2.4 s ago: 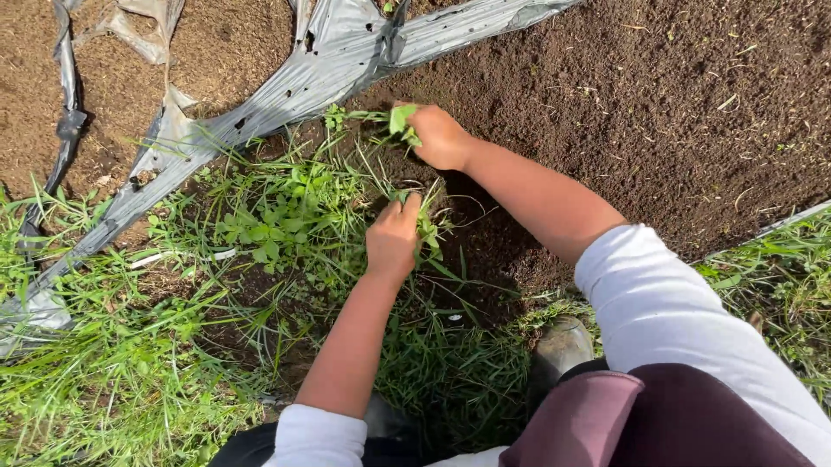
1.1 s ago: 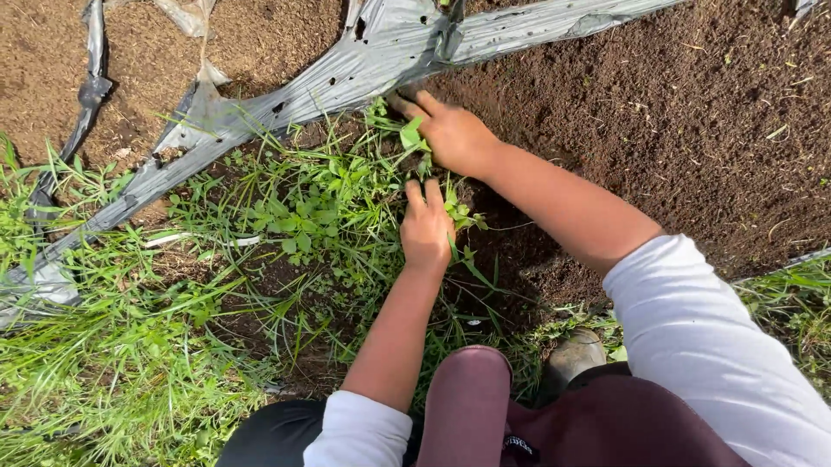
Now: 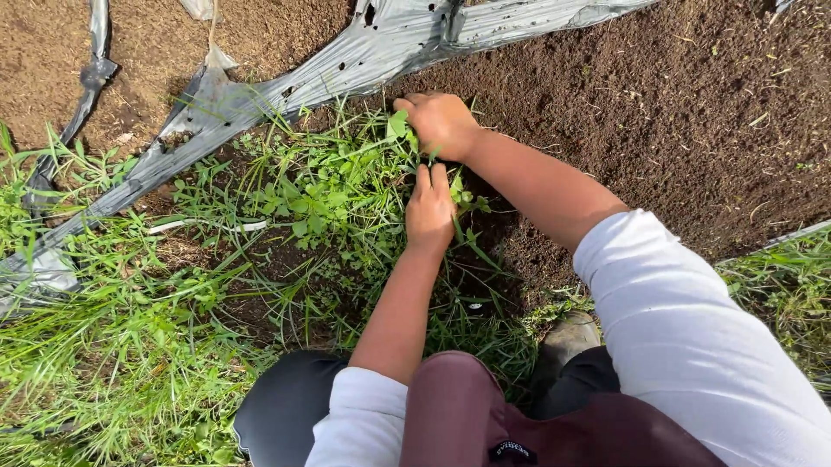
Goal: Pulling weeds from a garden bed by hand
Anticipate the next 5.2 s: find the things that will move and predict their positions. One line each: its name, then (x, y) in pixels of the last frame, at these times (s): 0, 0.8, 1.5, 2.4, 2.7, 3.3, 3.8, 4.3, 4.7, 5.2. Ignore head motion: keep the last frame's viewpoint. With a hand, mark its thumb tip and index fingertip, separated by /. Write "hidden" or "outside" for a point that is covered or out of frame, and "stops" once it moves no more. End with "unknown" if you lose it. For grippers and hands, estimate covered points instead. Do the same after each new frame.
broad-leaved weed bunch: (400, 127) (570, 99) (648, 171) (626, 204) (755, 268) hidden hidden hidden hidden hidden
grassy weed bunch: (460, 200) (490, 181) (516, 204) (591, 171) hidden hidden hidden hidden hidden hidden
left hand: (439, 195)/(439, 172) (483, 200)/(482, 159) (519, 222)/(519, 186) (580, 190)/(597, 153) (749, 312)/(746, 257) (596, 136)/(618, 112) (646, 194)/(655, 185) (663, 237)/(673, 225) (657, 333)/(689, 328) (404, 334)/(400, 312)
right hand: (407, 114)/(399, 110) (578, 122)/(565, 95) (681, 206)/(663, 143) (667, 199)/(638, 170) (777, 279)/(776, 237) (626, 153)/(627, 138) (667, 239)/(669, 219) (684, 243)/(684, 225) (671, 286)/(681, 284) (439, 291)/(435, 270)

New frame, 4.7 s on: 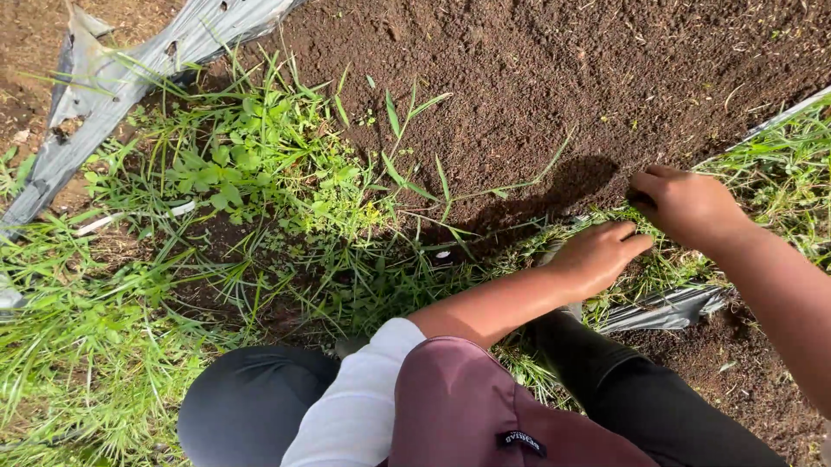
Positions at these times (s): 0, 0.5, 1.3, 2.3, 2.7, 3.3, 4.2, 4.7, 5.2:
long grass runner: (396, 143) (396, 143) (396, 143) (396, 143) (374, 132) (462, 137) (418, 201) hidden hidden
left hand: (617, 250)/(650, 239) (357, 291)/(351, 270) (291, 229)/(301, 211) (289, 259)/(294, 235) (284, 268)/(286, 243) (310, 282)/(316, 251) (337, 272)/(333, 255) (332, 271)/(330, 263) (344, 247)/(352, 249)
right hand: (631, 198)/(642, 194) (382, 241)/(376, 220) (383, 227)/(379, 203) (357, 249)/(327, 221) (360, 222)/(339, 210) (421, 182)/(421, 156) (405, 263)/(391, 229) (378, 255)/(376, 234) (415, 262)/(413, 252)

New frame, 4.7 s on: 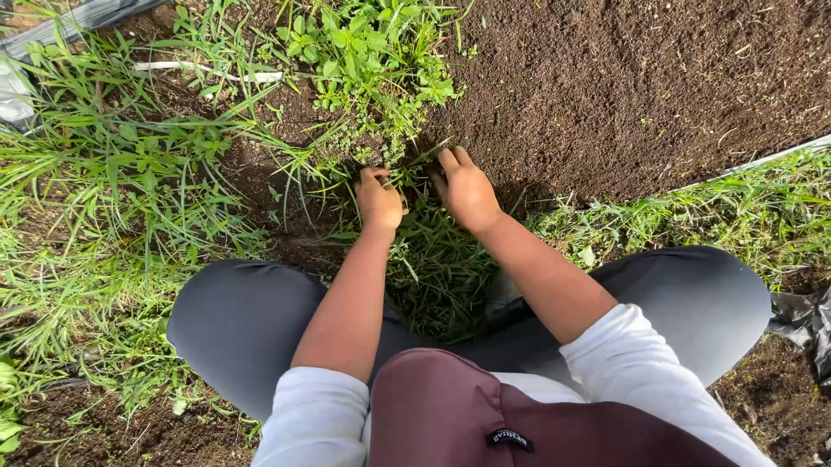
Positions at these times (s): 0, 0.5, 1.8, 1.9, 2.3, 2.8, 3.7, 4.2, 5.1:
left hand: (386, 184)/(384, 177) (395, 170)/(400, 175) (399, 217)/(387, 219) (387, 214)/(369, 213) (399, 184)/(389, 193) (374, 192)/(367, 180) (348, 188)/(347, 191) (378, 183)/(366, 159) (380, 158)/(376, 139)
right hand: (435, 179)/(439, 159) (455, 202)/(455, 193) (428, 197)/(416, 165) (425, 188)/(416, 177) (431, 180)/(427, 156) (424, 179)/(424, 164) (391, 182)/(383, 158) (433, 155)/(444, 139) (409, 147)/(418, 116)

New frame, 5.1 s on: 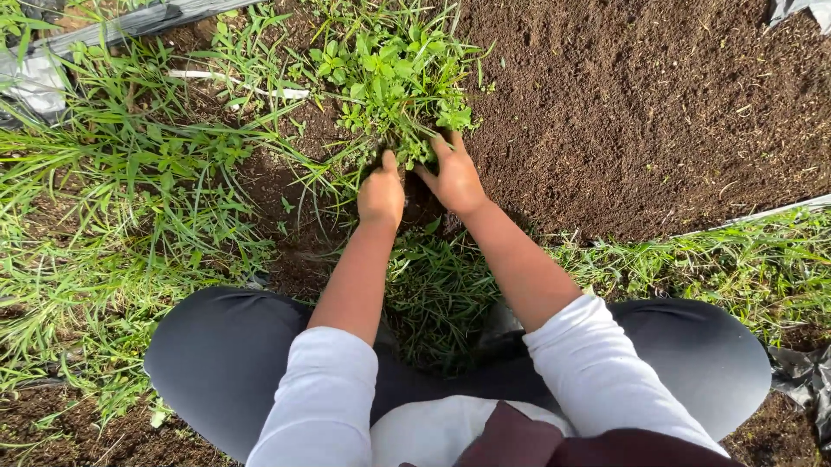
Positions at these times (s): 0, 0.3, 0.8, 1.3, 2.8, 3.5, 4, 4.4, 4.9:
small leafy weed bunch: (453, 117) (453, 117) (472, 100) (517, 133) (548, 21) (568, 24) (585, 26) (514, 53) (490, 45)
left hand: (390, 178)/(388, 160) (386, 182)/(371, 167) (411, 195)/(410, 171) (461, 148)/(437, 131) (453, 126)/(442, 107) (435, 164)/(439, 150) (440, 138)/(448, 120) (434, 125)/(434, 84) (412, 115)/(421, 102)
right hand: (419, 170)/(431, 141) (417, 169)/(417, 146) (467, 145)/(480, 121) (491, 164)/(496, 143) (502, 116)/(507, 93) (469, 115)/(459, 98) (495, 122)/(502, 96) (474, 124)/(459, 105) (463, 114)/(456, 105)

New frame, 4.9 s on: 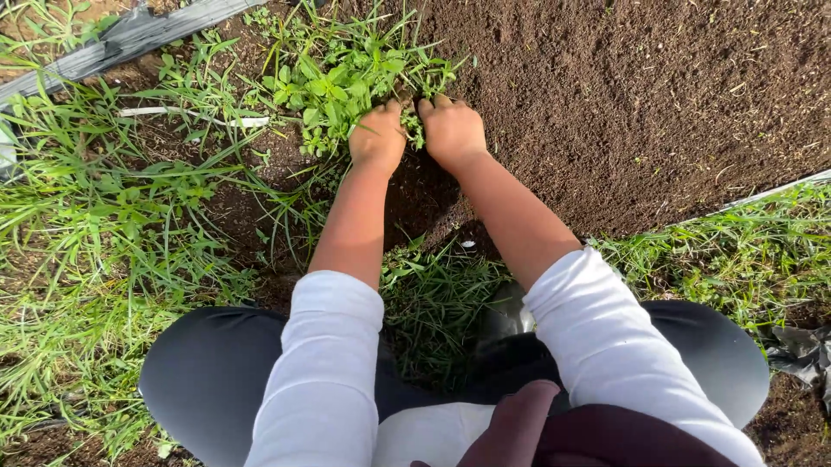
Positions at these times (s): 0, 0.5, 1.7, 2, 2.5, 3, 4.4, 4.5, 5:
small leafy weed bunch: (413, 126) (449, 91) (493, 137) (483, 191) (544, 116) (692, 194) hidden hidden hidden
grass tuft: hidden (409, 178) (396, 151) (400, 183) (421, 99) (622, 176) hidden hidden hidden
left hand: (386, 129)/(394, 113) (458, 226)/(445, 211) (443, 175)/(446, 151) (454, 217)/(450, 185) (458, 114)/(464, 99) (659, 207)/(672, 177) (365, 213)/(358, 201) (325, 202)/(321, 186) (290, 209)/(294, 194)
right hand: (437, 125)/(430, 115) (473, 125)/(453, 82) (537, 151)/(486, 140) (526, 189)/(483, 195) (560, 161)/(523, 125) (666, 225)/(675, 190) (426, 160)/(413, 153) (400, 183)/(386, 152) (356, 187)/(343, 177)

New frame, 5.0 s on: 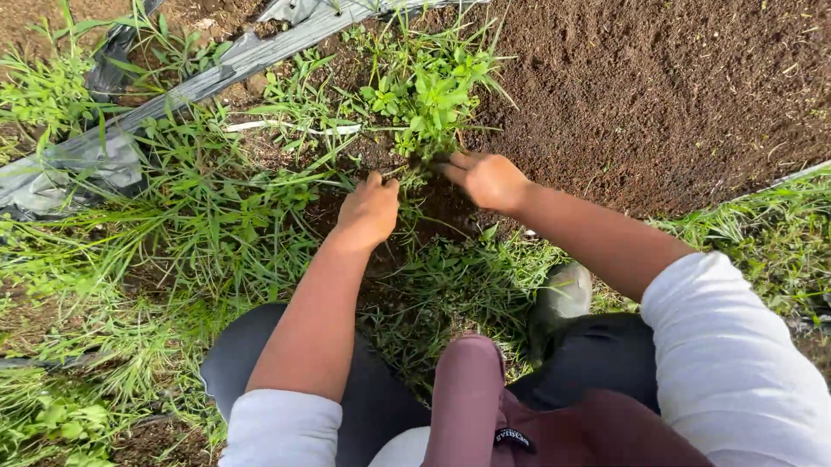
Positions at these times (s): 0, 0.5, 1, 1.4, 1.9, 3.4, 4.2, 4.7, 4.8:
leafy weed clump: (422, 104) (422, 104) (422, 104) (422, 104) (422, 104) (387, 114) (395, 98) (394, 124) (395, 124)
left hand: (393, 202)/(391, 189) (396, 193)/(405, 186) (387, 190)/(401, 177) (398, 177)/(409, 166) (412, 158)/(424, 140) (432, 147)/(422, 138) (429, 128)/(434, 96) (421, 177)/(412, 145) (420, 177)/(405, 163)
right hand: (458, 178)/(442, 169) (442, 160)/(437, 151) (438, 153)/(435, 148) (487, 173)/(491, 156) (434, 164)/(435, 150) (446, 147)/(436, 124) (496, 151)/(500, 135) (458, 117)/(455, 94) (453, 120)/(464, 125)

